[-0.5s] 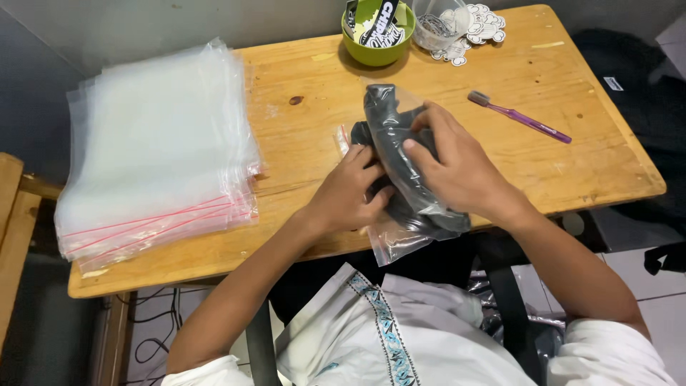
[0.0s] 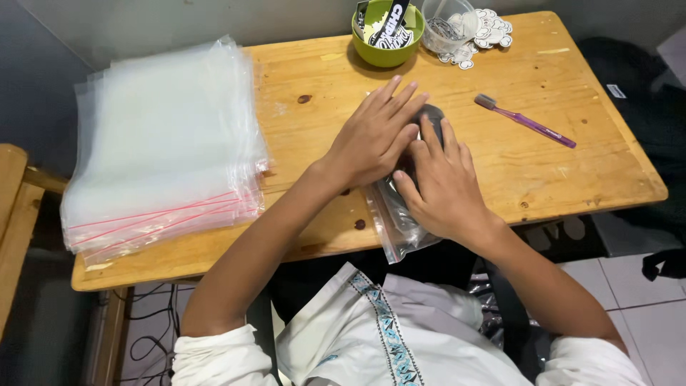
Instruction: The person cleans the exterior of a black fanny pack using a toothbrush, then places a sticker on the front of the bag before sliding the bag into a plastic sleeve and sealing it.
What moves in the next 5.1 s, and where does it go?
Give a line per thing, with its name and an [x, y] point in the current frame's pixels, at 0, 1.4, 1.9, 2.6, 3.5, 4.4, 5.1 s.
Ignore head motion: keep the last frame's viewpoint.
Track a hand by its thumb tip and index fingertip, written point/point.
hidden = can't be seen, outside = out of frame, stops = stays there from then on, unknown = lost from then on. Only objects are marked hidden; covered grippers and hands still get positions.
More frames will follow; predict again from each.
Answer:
black fanny pack in clear plastic sleeve: [413, 184] [419, 194] [418, 200] [422, 200] [431, 204] [435, 207] [432, 203]
left hand: [414, 128]/[428, 95] [397, 149]/[423, 130] [397, 148]/[423, 129] [405, 210]/[400, 188] [408, 215]/[396, 194] [410, 217]/[398, 195] [349, 178]/[358, 168]
right hand: [398, 177]/[412, 152] [386, 202]/[406, 157] [414, 200]/[409, 161] [347, 115]/[363, 130] [346, 140]/[355, 145] [356, 146]/[365, 151] [373, 166]/[408, 121]

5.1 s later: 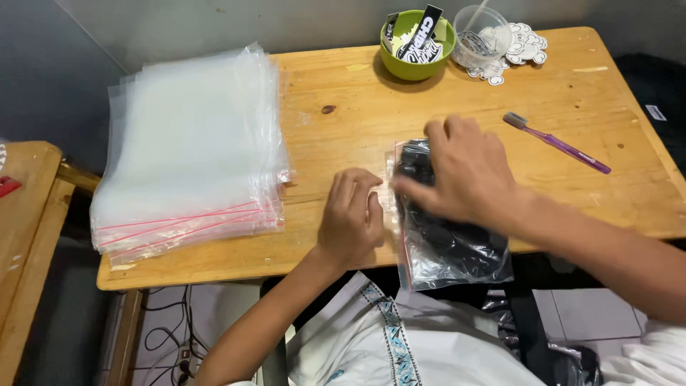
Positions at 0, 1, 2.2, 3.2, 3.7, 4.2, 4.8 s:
black fanny pack in clear plastic sleeve: [450, 217] [607, 300] [572, 378] [572, 378] [572, 378] hidden hidden
black fanny pack with white label: [660, 109] [660, 109] [660, 109] outside [664, 155] [398, 155] [384, 157]
left hand: [369, 193]/[380, 184] [625, 231]/[629, 192] outside [650, 188]/[652, 182] [590, 150]/[576, 132] [340, 151]/[330, 138] [378, 250]/[364, 194]
right hand: [395, 182]/[434, 138] outside outside outside outside [403, 245]/[402, 233] [465, 186]/[464, 151]

